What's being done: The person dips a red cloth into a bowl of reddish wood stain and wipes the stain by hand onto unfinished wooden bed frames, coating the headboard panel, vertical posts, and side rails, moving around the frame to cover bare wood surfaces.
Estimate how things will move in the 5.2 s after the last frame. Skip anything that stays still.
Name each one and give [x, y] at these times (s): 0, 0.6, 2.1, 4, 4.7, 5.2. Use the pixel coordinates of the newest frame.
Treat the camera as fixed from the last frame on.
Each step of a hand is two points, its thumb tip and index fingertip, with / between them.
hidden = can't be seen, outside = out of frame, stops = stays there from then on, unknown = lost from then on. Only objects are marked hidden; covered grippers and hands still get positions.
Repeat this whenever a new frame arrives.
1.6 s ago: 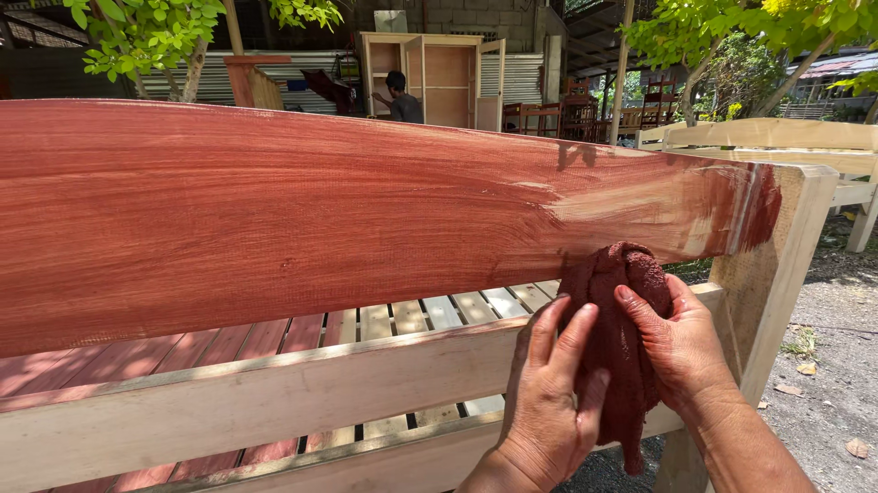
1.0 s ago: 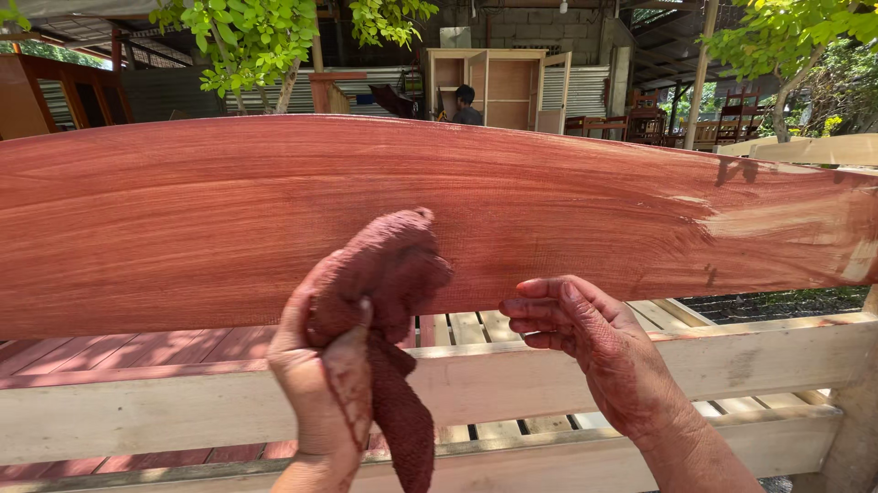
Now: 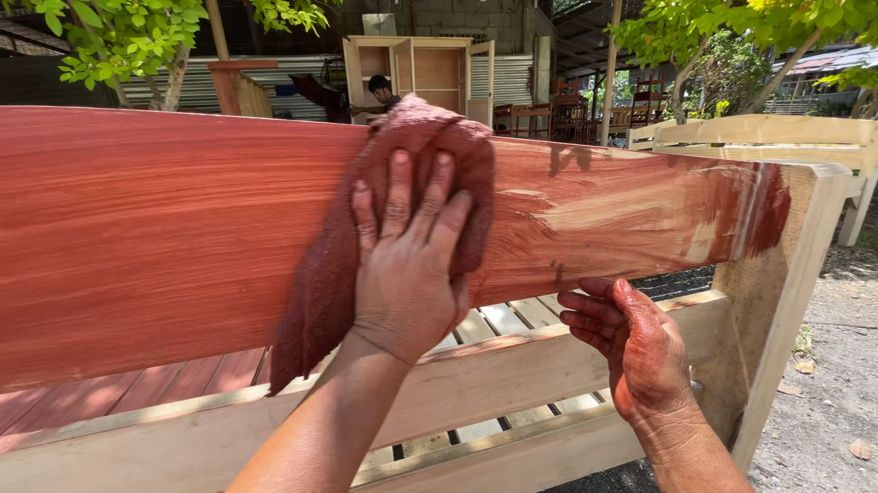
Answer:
red stain-soaked cloth: [398, 205] [688, 203] [281, 214] hidden [650, 226] [705, 252]
left hand: [453, 271]/[457, 191] [731, 243]/[731, 212] [297, 283]/[300, 213] unknown
right hand: [626, 282]/[586, 283] [860, 330]/[791, 330] [440, 279]/[408, 304] [402, 312]/[365, 327] outside outside

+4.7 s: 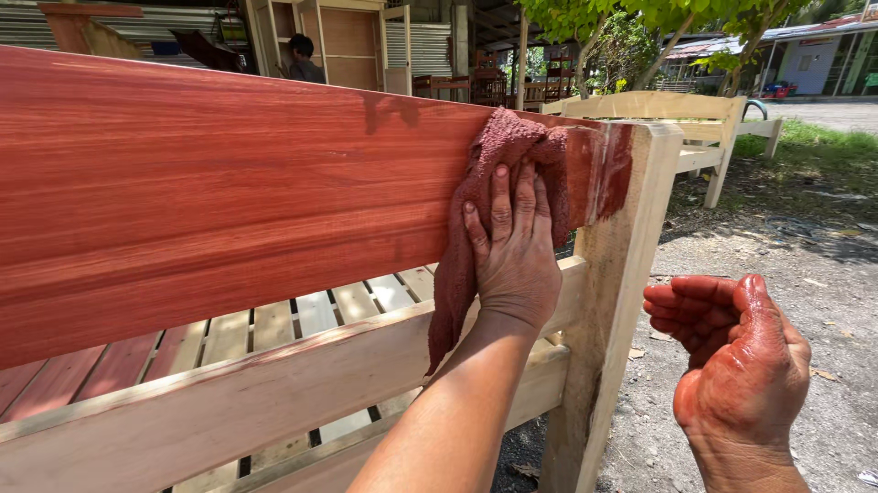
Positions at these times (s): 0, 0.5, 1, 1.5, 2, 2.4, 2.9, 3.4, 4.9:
red stain-soaked cloth: [501, 199] [560, 224] [564, 291] [578, 272] [472, 298] [184, 380] outside hidden [375, 313]
left hand: [540, 233]/[530, 172] [580, 262]/[586, 218] [617, 316]/[596, 287] [588, 286]/[578, 249] [480, 335]/[474, 279] [178, 438]/[179, 359] outside unknown
right hand: [759, 278]/[688, 288] [789, 319]/[718, 324] [780, 329]/[716, 336] [732, 327]/[681, 336] [561, 315]/[523, 330] [283, 346]/[258, 360] outside outside [552, 352]/[524, 363]

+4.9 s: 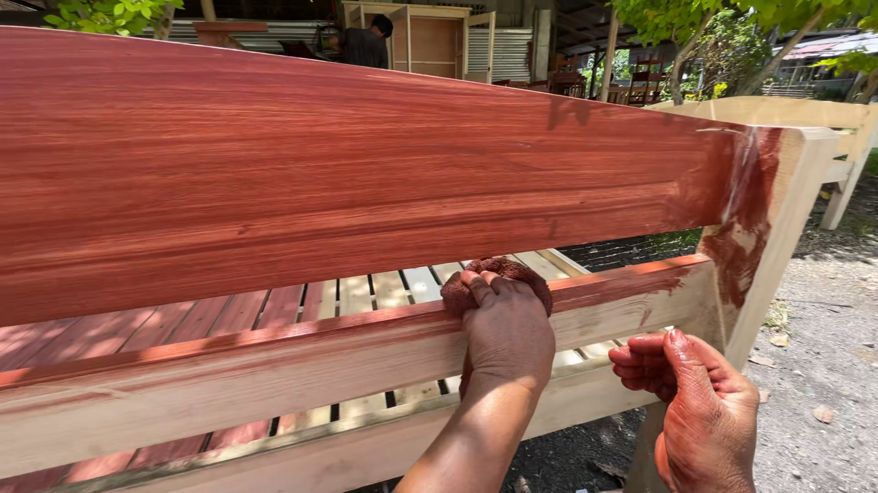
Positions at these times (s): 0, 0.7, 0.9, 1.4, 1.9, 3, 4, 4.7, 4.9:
red stain-soaked cloth: [497, 290] [656, 265] [657, 290] [663, 292] [660, 308] [192, 411] outside outside outside
left hand: [525, 311]/[502, 291] [692, 288]/[693, 283] [665, 333]/[675, 303] [674, 343]/[683, 308] [668, 354]/[681, 321] [168, 461]/[210, 416] outside outside outside
right hand: [675, 338]/[643, 346] [809, 394]/[776, 399] [826, 400]/[788, 404] [859, 402]/[812, 406] [793, 288]/[719, 259] [114, 354]/[179, 290] outside outside outside

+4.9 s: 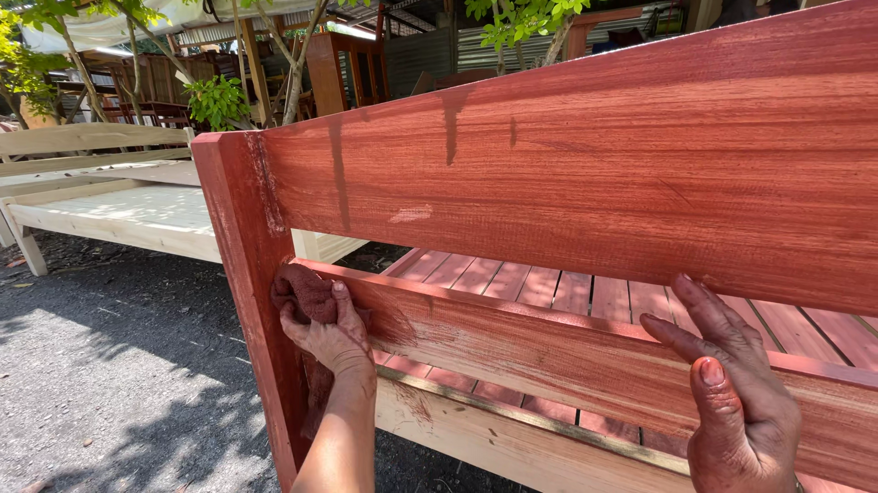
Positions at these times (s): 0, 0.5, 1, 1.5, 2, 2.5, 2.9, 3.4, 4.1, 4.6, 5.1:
red stain-soaked cloth: [310, 315] [364, 332] [420, 366] [877, 475] [756, 432] [389, 348] [316, 312] [620, 384] outside outside hidden
left hand: [347, 279]/[299, 290] [397, 301]/[325, 304] [473, 340]/[407, 321] outside [793, 492]/[793, 414] [422, 346]/[385, 311] [348, 295]/[296, 289] [732, 408]/[650, 342] outside unknown
right hand: [699, 356]/[658, 324] [689, 358]/[646, 323] [867, 391]/[778, 343] outside outside [736, 362]/[680, 331] [850, 376]/[763, 339] outside unknown

